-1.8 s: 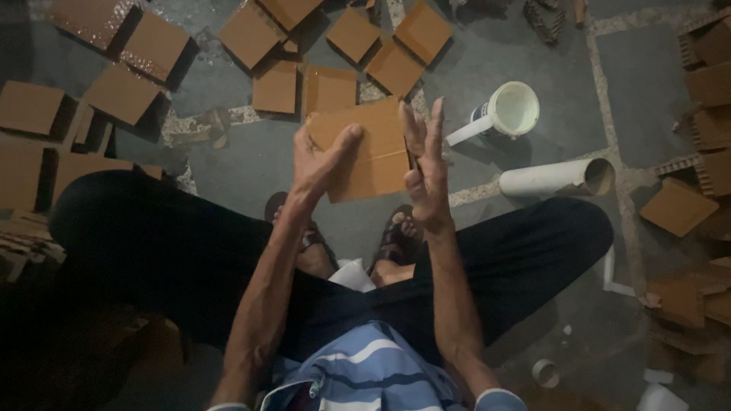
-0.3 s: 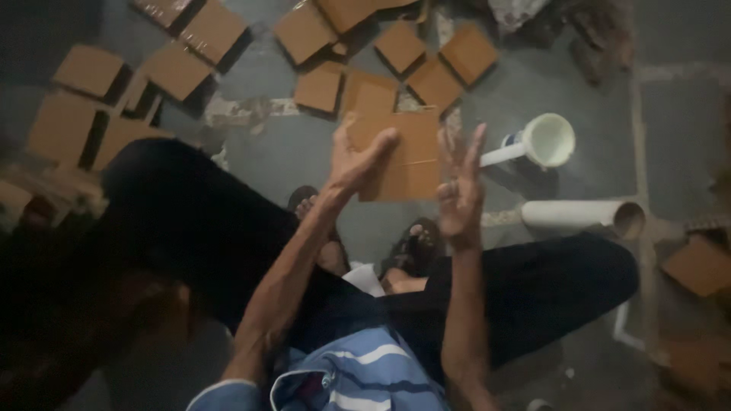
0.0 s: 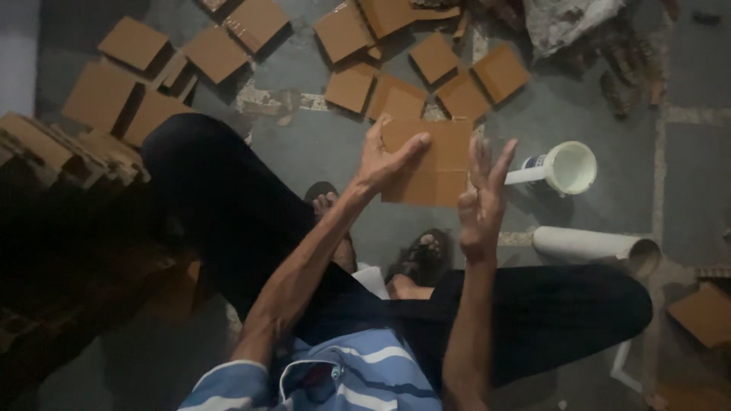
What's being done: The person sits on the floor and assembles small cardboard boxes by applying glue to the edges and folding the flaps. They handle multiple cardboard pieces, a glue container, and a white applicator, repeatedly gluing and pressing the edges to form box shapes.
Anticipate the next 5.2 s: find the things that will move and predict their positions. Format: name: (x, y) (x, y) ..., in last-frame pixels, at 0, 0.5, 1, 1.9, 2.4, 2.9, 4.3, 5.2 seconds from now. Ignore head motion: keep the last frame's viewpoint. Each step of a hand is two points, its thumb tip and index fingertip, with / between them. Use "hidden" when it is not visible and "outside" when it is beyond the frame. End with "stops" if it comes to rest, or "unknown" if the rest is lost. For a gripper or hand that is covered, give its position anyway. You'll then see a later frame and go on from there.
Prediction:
three-sided cardboard corner piece: (427, 162) (422, 161) (420, 168) (425, 158) (433, 163) (428, 186) stops
left hand: (424, 140)/(411, 127) (420, 138)/(409, 124) (414, 143)/(402, 134) (397, 134)/(395, 130) (403, 144)/(399, 132) (418, 160)/(413, 154) (420, 167)/(413, 158) (421, 167)/(411, 159)
right hand: (467, 194)/(514, 142) (461, 194)/(513, 140) (455, 203)/(507, 147) (447, 235)/(493, 186) (463, 225)/(508, 177) (461, 230)/(474, 175) (455, 234)/(465, 185) (459, 230)/(495, 175)

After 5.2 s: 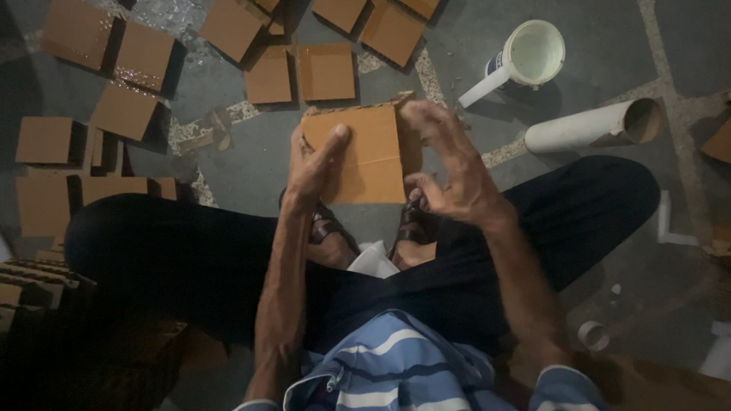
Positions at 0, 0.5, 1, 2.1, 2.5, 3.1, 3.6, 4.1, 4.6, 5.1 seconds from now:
three-sided cardboard corner piece: (360, 153) (358, 150) (357, 149) (362, 151) (361, 147) (363, 142) (358, 133) (366, 146) (370, 156) (372, 155)
left hand: (342, 130)/(339, 120) (344, 129)/(341, 117) (342, 128)/(337, 118) (348, 131)/(342, 123) (343, 128)/(338, 115) (346, 130)/(348, 122) (329, 126)/(335, 116) (355, 135)/(357, 130) (363, 140)/(363, 134) (363, 137)/(363, 135)
right hand: (411, 178)/(408, 110) (415, 175)/(447, 85) (412, 171)/(443, 89) (419, 166)/(444, 82) (418, 169)/(440, 97) (421, 179)/(443, 124) (453, 190)/(471, 137) (415, 195)/(467, 120) (413, 180)/(465, 98) (416, 179)/(479, 103)

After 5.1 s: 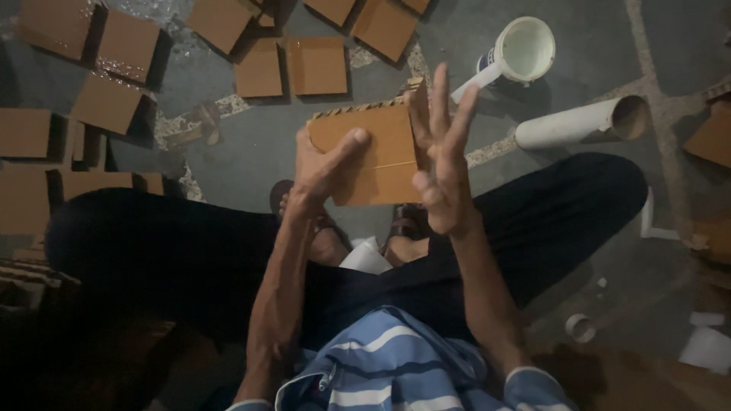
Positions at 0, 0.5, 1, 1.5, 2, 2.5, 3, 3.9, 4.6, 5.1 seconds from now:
three-sided cardboard corner piece: (370, 151) (368, 146) (365, 143) (370, 140) (363, 147) (360, 130) (354, 129) (356, 123) (399, 99) (393, 111)
left hand: (360, 132)/(360, 130) (362, 130)/(361, 126) (358, 126)/(357, 118) (353, 127)/(354, 119) (357, 131)/(355, 124) (340, 121)/(333, 106) (331, 119)/(329, 103) (308, 121)/(322, 111) (364, 128)/(371, 124) (358, 178)/(288, 131)
right hand: (414, 175)/(479, 99) (415, 178)/(473, 97) (408, 166)/(475, 87) (446, 171)/(510, 105) (408, 169)/(467, 95) (468, 193)/(534, 135) (425, 219)/(481, 158) (465, 153)/(501, 110) (385, 158)/(394, 148) (402, 159)/(406, 148)

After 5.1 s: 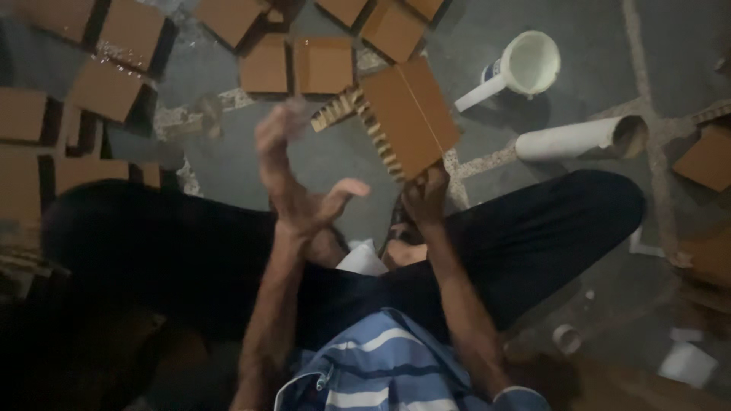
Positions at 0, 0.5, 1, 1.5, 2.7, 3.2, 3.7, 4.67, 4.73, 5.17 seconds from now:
three-sided cardboard corner piece: (400, 118) (397, 139) (397, 142) (396, 143) (391, 147) (393, 144) (389, 143) (392, 144) (392, 143) (367, 127)
left hand: (367, 184)/(301, 134) (374, 155)/(353, 115) (379, 159)/(354, 130) (375, 156)/(351, 131) (365, 154)/(335, 126) (370, 146)/(325, 104) (368, 151)/(304, 75) (364, 143)/(320, 72) (363, 142)/(315, 71) (353, 136)/(282, 84)
right hand: (407, 165)/(410, 154) (391, 177)/(398, 164) (389, 182)/(396, 171) (388, 180)/(395, 170) (382, 185)/(393, 173) (382, 186)/(391, 174) (382, 185)/(391, 172) (383, 188)/(391, 174) (384, 189)/(391, 175) (385, 182)/(387, 166)

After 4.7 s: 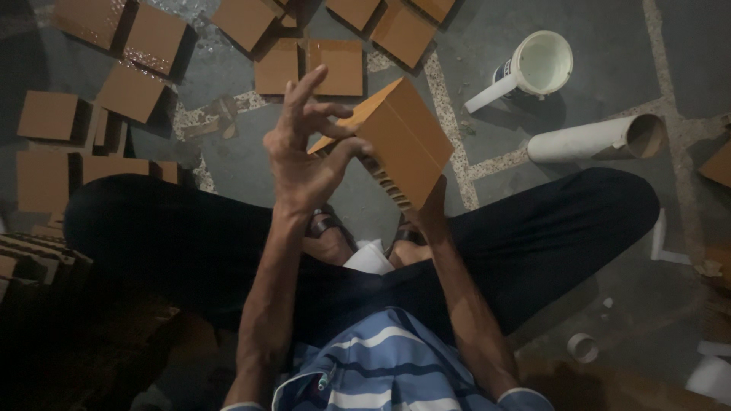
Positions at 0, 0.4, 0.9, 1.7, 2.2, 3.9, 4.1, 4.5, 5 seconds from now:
three-sided cardboard corner piece: (401, 142) (377, 126) hidden hidden hidden hidden hidden hidden hidden
square cardboard panel with glued edges: (403, 34) (403, 34) (403, 34) (396, 12) (304, 90) (291, 168) stops
honeycomb cardboard panel: hidden hidden hidden hidden hidden (386, 156) (387, 157) (395, 160) (380, 135)
honeycomb cardboard panel: hidden hidden hidden hidden hidden hidden (353, 137) (371, 164) (364, 133)
left hand: (371, 139)/(324, 68) (360, 133)/(291, 81) (299, 119)/(250, 90) (332, 132)/(316, 116) (340, 115)/(322, 103) unknown
right hand: (393, 187)/(399, 174) (394, 181)/(396, 165) (663, 111)/(658, 72) (416, 65)/(431, 40) (362, 161)/(374, 135) (388, 170)/(393, 160) (391, 169)/(395, 165) (392, 176)/(398, 168) (365, 151)/(377, 137)

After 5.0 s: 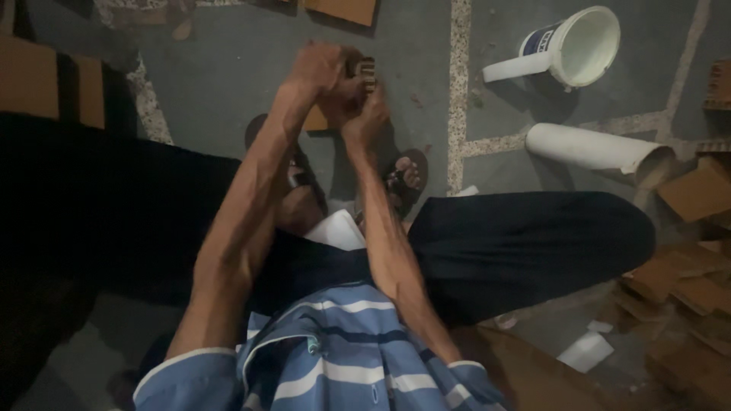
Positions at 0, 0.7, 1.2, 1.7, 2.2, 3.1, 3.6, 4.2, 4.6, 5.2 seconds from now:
square cardboard panel with glued edges: (320, 116) (320, 116) (320, 116) (320, 116) (320, 116) (320, 116) (317, 89) (313, 55) hidden hidden
honeycomb cardboard panel: (367, 80) (364, 91) (369, 92) (368, 95) (368, 91) (371, 89) (365, 69) (370, 63) outside hidden
honeycomb cardboard panel: (346, 71) (323, 65) (328, 65) (328, 66) (335, 64) (335, 67) (338, 59) (332, 36) (344, 44) (356, 76)
left hand: (357, 80)/(357, 52) (359, 88)/(351, 49) (363, 69)/(361, 41) (370, 65)/(363, 61) (341, 63)/(334, 50) (290, 77)/(281, 56) (359, 48)/outside (386, 104)/(349, 65) (330, 47)/(310, 26) (350, 51)/(331, 27)
right hand: (343, 93)/(361, 80) (409, 89)/(415, 87) (375, 66)/(370, 62) (370, 66)/(373, 60) (398, 71)/(402, 62) (368, 105)/(376, 65) (368, 124)/(375, 88) (360, 100)/(365, 91) (389, 74)/(379, 79) (431, 11)/outside

